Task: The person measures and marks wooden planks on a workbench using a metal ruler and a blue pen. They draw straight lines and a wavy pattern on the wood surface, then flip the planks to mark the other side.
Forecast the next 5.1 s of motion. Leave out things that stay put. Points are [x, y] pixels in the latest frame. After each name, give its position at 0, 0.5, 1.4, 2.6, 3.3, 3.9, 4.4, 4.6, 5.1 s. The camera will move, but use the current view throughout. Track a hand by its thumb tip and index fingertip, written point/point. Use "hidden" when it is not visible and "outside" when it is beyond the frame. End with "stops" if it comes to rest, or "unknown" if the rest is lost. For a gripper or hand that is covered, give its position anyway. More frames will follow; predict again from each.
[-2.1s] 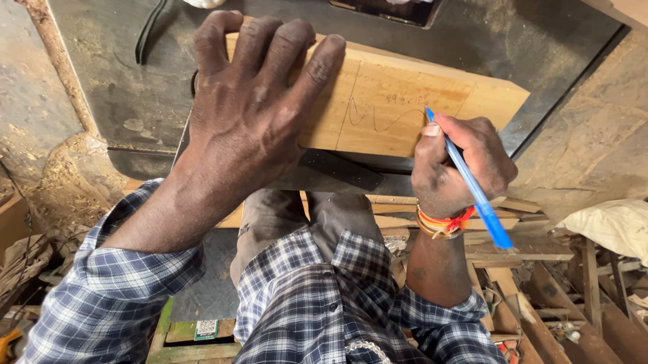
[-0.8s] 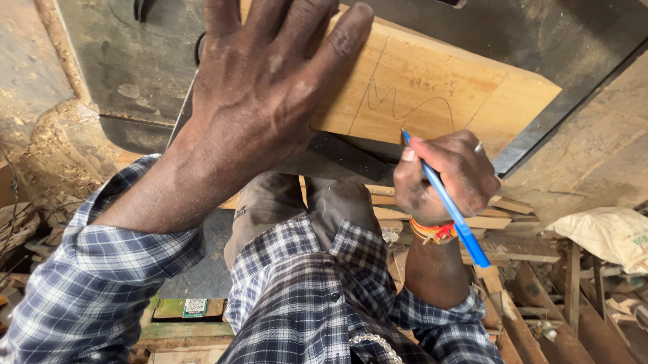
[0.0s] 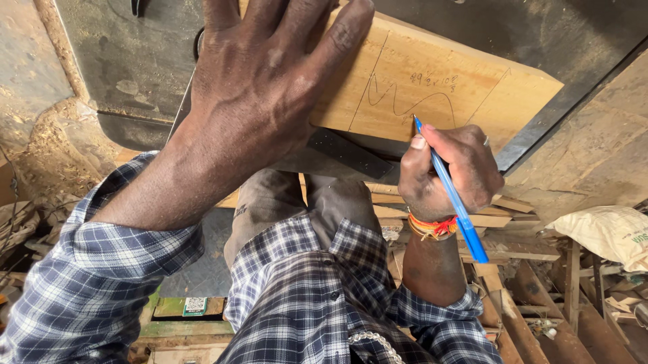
blue pen: [450, 188] [453, 190] [468, 195] [465, 192] [472, 191] [470, 189] [471, 198] [468, 192] [474, 196]
right hand: [428, 134]/[430, 126] [432, 133]/[434, 127] [442, 136]/[445, 129] [441, 136]/[444, 130] [450, 138]/[455, 131] [447, 133]/[453, 128] [452, 142]/[453, 136] [449, 135]/[450, 131] [450, 141]/[454, 136]

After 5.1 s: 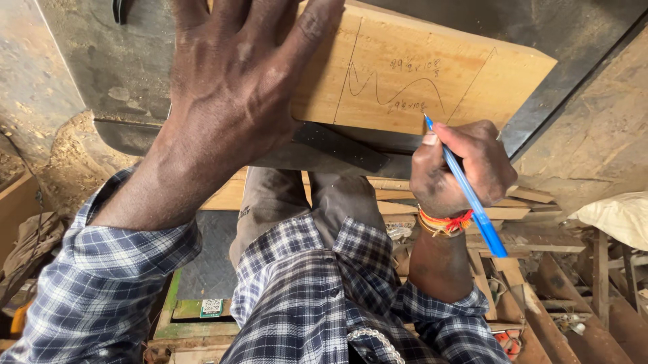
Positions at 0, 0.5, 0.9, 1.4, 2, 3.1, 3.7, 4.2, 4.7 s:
blue pen: [465, 185] [531, 202] [513, 129] [500, 133] [504, 105] [558, 156] [553, 142] [519, 164] [538, 156]
light wooden plank with pen markings: [381, 71] [384, 75] [381, 86] [366, 95] [382, 93] [447, 35] stops
wooden plank with dark cracked edge: hidden hidden hidden hidden [374, 147] [425, 92] [422, 88] [403, 117] [403, 113]
left hand: [283, 71]/outside [281, 71]/outside [298, 73]/outside [283, 93]/outside [303, 136]/[340, 44] [279, 98]/outside [264, 88]/[223, 3] [242, 144]/[222, 74] [240, 135]/[219, 67]
right hand: [438, 130]/[441, 124] [529, 158]/[544, 133] [438, 155]/[552, 68] [444, 150]/[528, 77] [480, 129]/[505, 37] [554, 127]/[595, 82] [538, 117]/[587, 83] [509, 145]/[539, 100] [532, 138]/[552, 88]

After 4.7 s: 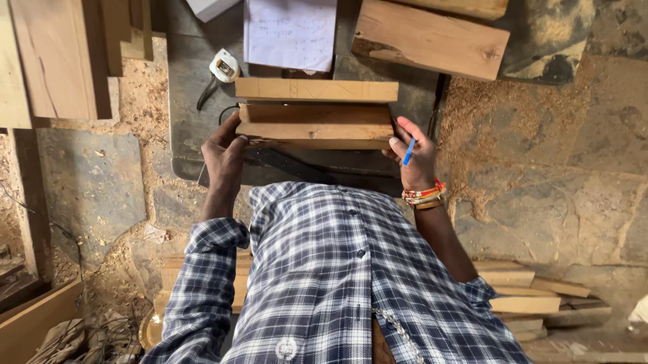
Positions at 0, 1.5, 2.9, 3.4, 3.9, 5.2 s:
blue pen: [409, 152] [400, 121] [422, 126] [342, 184] [382, 189] [407, 98]
wooden plank with dark cracked edge: [316, 124] [318, 104] stops
black metal try square ruler: [265, 158] [265, 158] [254, 154] [285, 189] [349, 218] [364, 45]
left hand: [241, 138]/[235, 112] [245, 106]/[231, 94] [226, 168]/[207, 158] [257, 214]/[256, 203] [298, 276]/[309, 232] [345, 120]/[345, 110]
right hand: [394, 137]/[401, 117] [382, 113]/[400, 92] [410, 110]/[424, 96] [321, 193]/[326, 165] [358, 182]/[367, 171] [391, 107]/[398, 75]

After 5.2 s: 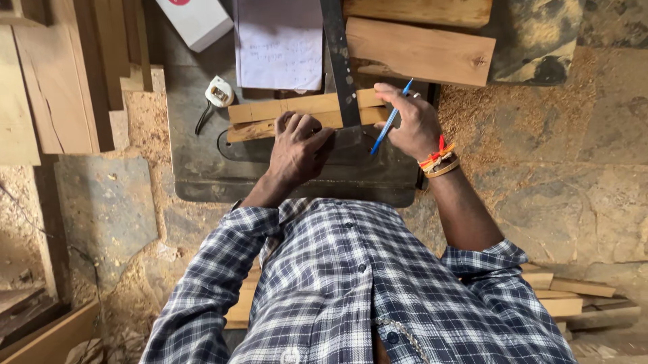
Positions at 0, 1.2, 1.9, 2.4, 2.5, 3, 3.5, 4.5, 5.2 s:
blue pen: [392, 116] [422, 124] [385, 134] [390, 141] [401, 142] [405, 143] [394, 143] [382, 136] [383, 137]
left hand: [332, 142]/[331, 133] [329, 145]/[331, 131] [326, 146]/[329, 132] [323, 148]/[328, 132] [323, 145]/[326, 131] [319, 148]/[323, 133] stops
right hand: [377, 126]/[381, 95] [404, 98]/[397, 82] [370, 121]/[366, 113] [373, 127]/[369, 125] [383, 126]/[377, 121] [387, 124]/[383, 116] [377, 125]/[374, 116] [366, 122]/[364, 115] [367, 122]/[363, 117]

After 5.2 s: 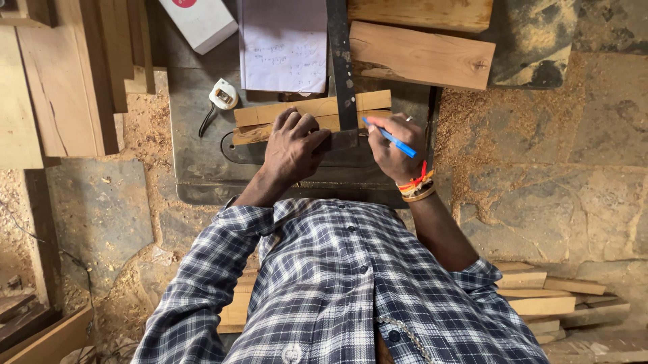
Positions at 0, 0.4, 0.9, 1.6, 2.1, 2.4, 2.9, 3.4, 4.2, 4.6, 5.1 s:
blue pen: [390, 138] [396, 146] [386, 137] [357, 108] [360, 158] [359, 169] [381, 172] [364, 187] [362, 193] stops
light wooden plank with pen markings: [312, 107] [312, 107] [312, 107] [300, 108] [302, 132] [303, 138] [314, 140] [304, 140] [307, 138] stops
wooden plank with dark cracked edge: [312, 126] [312, 126] [312, 126] [300, 129] [298, 150] [297, 155] [308, 156] [299, 157] [301, 154] stops
black metal try square ruler: [343, 73] [341, 73] [305, 97] [283, 97] [248, 140] [276, 152] [298, 142] [303, 139] [313, 123] stops
left hand: [324, 150]/[328, 133] [324, 148]/[326, 135] [317, 166]/[307, 142] [318, 170]/[315, 164] [287, 207]/[284, 198] [298, 219]/[294, 214] [316, 207]/[310, 200] [323, 197]/[317, 187] [326, 178]/[328, 176] stops
right hand: [374, 123]/[370, 118] [379, 129]/[375, 124] [361, 132]/[364, 115] [346, 141]/[334, 89] [338, 176]/[338, 144] [337, 187]/[341, 156] [350, 194]/[364, 152] [338, 215]/[345, 167] [344, 206]/[340, 184] [345, 206]/[345, 183] [340, 207]/[343, 185]

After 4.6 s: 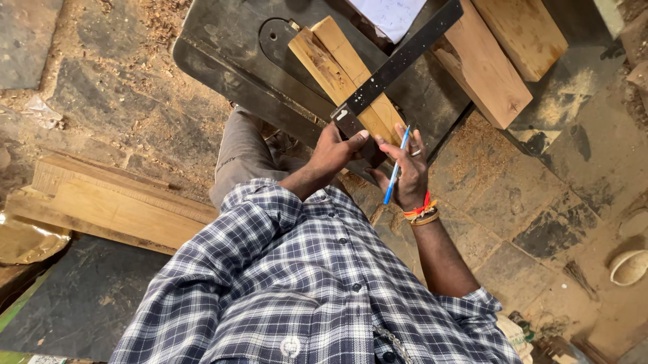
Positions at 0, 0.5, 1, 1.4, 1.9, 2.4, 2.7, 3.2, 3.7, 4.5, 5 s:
blue pen: [397, 165] [398, 165] [398, 164] [399, 164] [399, 165] [399, 165] [434, 125] [378, 69] [382, 60] [413, 84] [388, 155]
right hand: [367, 166]/[384, 145] [366, 166]/[384, 146] [366, 168]/[384, 145] [367, 167]/[385, 145] [366, 167]/[384, 146] [368, 165]/[384, 146] [421, 117]/[403, 108] [358, 76]/[362, 78] [365, 65]/[370, 70] [387, 67]/[381, 71] [361, 162]/[375, 142]

